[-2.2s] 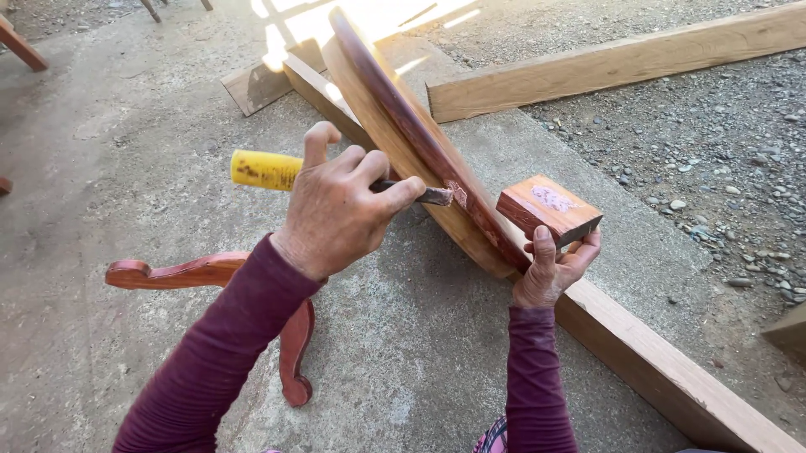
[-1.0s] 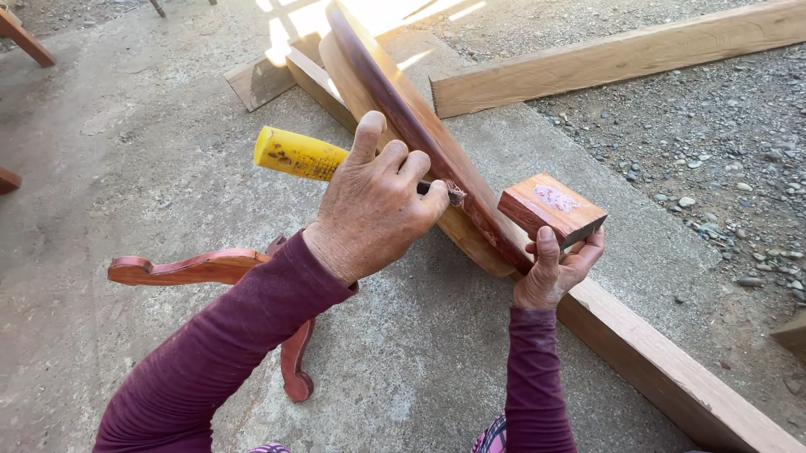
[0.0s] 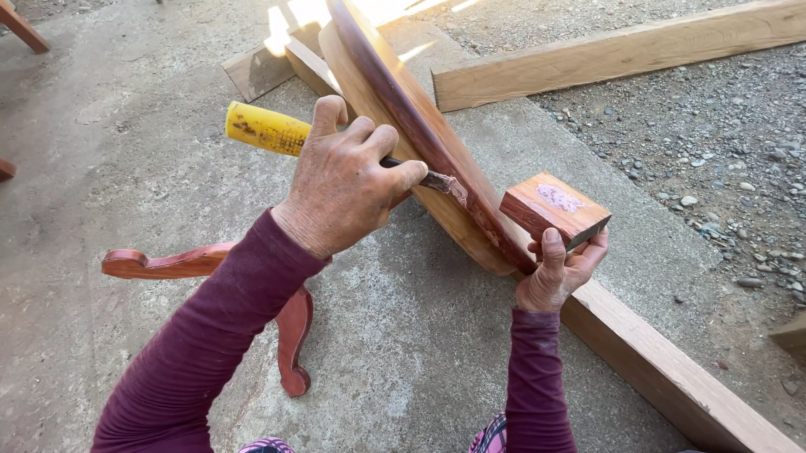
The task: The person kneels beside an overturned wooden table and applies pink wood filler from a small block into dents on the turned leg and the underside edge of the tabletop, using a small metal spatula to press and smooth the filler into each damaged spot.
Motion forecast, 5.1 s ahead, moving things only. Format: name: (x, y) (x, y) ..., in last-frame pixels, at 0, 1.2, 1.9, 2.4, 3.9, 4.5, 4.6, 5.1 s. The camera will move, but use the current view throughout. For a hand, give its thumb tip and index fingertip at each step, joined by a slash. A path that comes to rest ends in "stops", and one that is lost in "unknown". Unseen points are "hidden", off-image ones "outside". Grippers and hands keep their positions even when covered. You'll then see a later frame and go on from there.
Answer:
yellow-handled metal chisel: (327, 147) (334, 177) (348, 167) (331, 148) (378, 217) (375, 226) (384, 229) (395, 235)
left hand: (403, 181)/(417, 179) (401, 191)/(416, 190) (407, 189)/(425, 193) (408, 184)/(409, 177) (400, 208)/(405, 186) (411, 220)/(415, 185) (415, 223)/(418, 187) (425, 229)/(424, 192)

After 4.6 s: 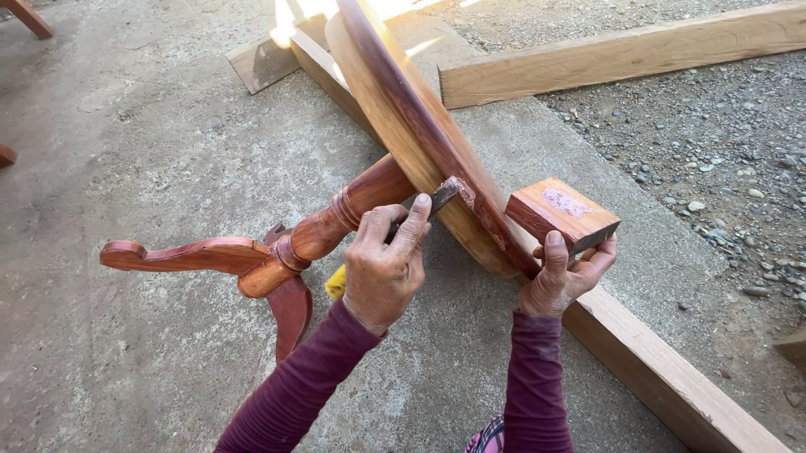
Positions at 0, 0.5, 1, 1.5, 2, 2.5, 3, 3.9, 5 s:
yellow-handled metal chisel: (392, 235) (402, 242) (410, 254) (388, 245) (394, 244) (400, 256) (400, 229) (422, 252) (431, 260)
left hand: (424, 229)/(426, 193) (434, 235)/(433, 198) (443, 248)/(448, 212) (424, 235)/(425, 198) (428, 234)/(432, 197) (437, 252)/(445, 217) (426, 224)/(422, 196) (451, 249)/(447, 221) (449, 248)/(441, 220)

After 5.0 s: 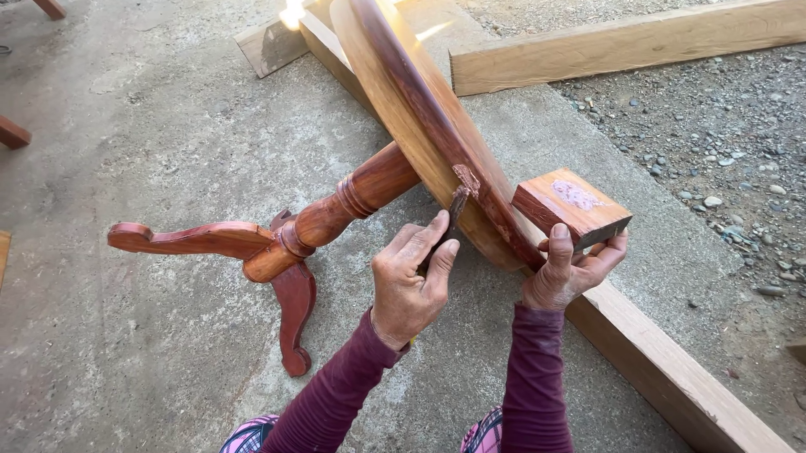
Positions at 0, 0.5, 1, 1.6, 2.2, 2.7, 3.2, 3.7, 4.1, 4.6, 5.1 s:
yellow-handled metal chisel: (435, 252) (395, 241) (394, 235) (406, 237) (398, 230) (399, 227) (408, 243) (390, 230) (402, 236) (408, 249) (382, 231)
left hand: (453, 240)/(446, 211) (434, 237)/(433, 201) (433, 223)/(440, 186) (430, 237)/(452, 198) (429, 220)/(429, 190) (431, 218)/(435, 186) (441, 236)/(450, 204) (427, 215)/(431, 183) (435, 224)/(443, 190) (445, 243)/(453, 212) (419, 218)/(422, 184)

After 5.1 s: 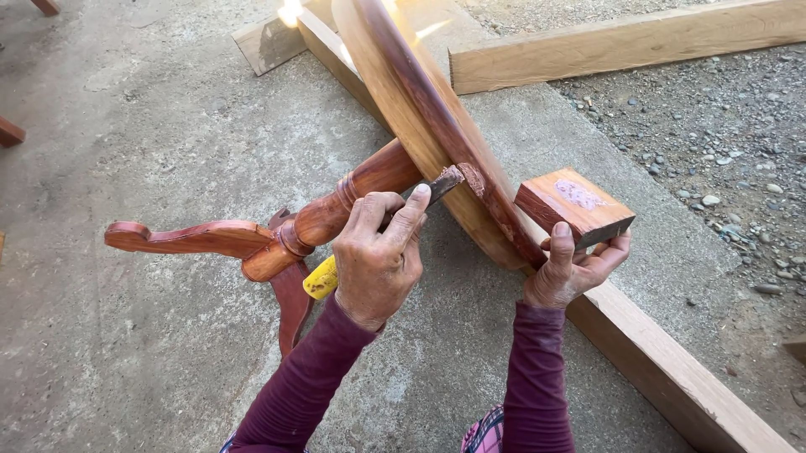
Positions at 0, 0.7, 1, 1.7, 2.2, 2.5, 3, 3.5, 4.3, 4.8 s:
yellow-handled metal chisel: (383, 232) (409, 233) (405, 242) (404, 242) (354, 205) (334, 166) (354, 154) (355, 120) (314, 107) (339, 134)
left hand: (420, 218)/(424, 184) (441, 225)/(447, 194) (443, 236)/(449, 205) (438, 232)/(450, 198) (397, 214)/(438, 191) (415, 188)/(443, 176) (440, 198)/(452, 182) (434, 176)/(452, 171) (416, 161)/(415, 154) (434, 179)/(443, 164)

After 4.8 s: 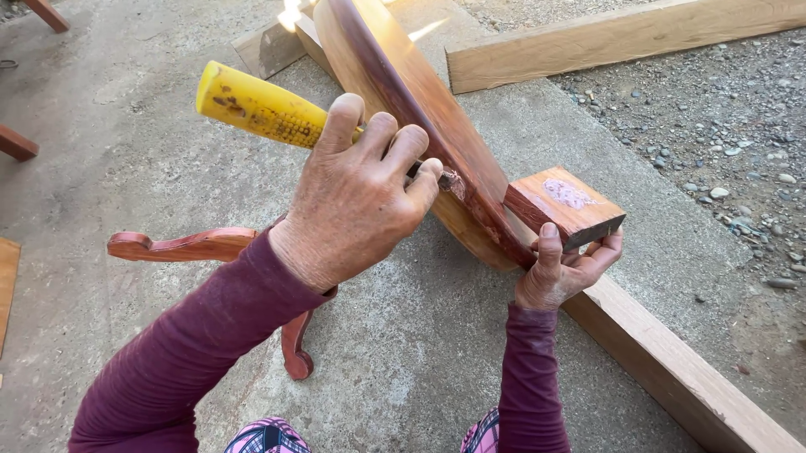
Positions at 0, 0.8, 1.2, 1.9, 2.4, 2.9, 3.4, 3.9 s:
yellow-handled metal chisel: (325, 133) (325, 167) (323, 159) (315, 170) (318, 168) (292, 151) (381, 235) (403, 249)
left hand: (419, 177)/(428, 162) (412, 196)/(419, 186) (403, 195)/(419, 183) (388, 190)/(410, 186) (393, 178)/(411, 173) (358, 150)/(382, 144) (393, 235)/(402, 202) (426, 238)/(433, 205)

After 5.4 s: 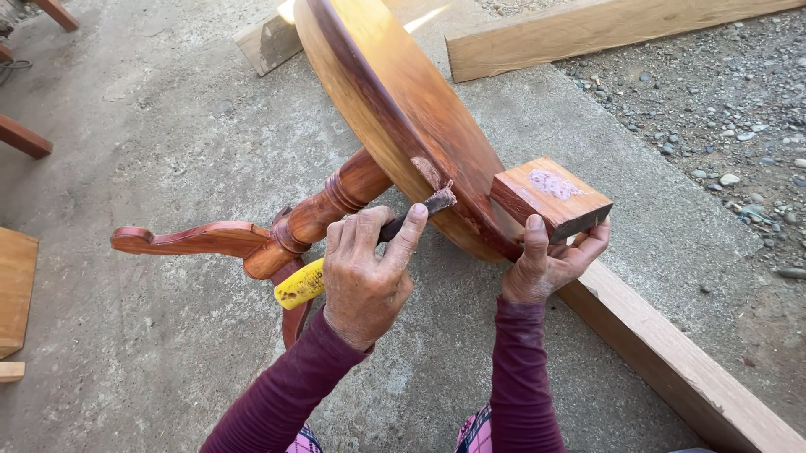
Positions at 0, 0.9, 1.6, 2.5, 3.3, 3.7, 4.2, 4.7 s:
yellow-handled metal chisel: (363, 247) (353, 259) (341, 73) (363, 60) (326, 232) (368, 305) (379, 289) (366, 298)
left hand: (392, 256)/(422, 203) (392, 258)/(416, 210) (416, 140)/(415, 158) (413, 159)/(421, 167) (388, 217)/(406, 178) (415, 266)/(414, 223) (412, 260)/(413, 208) (403, 265)/(405, 218)

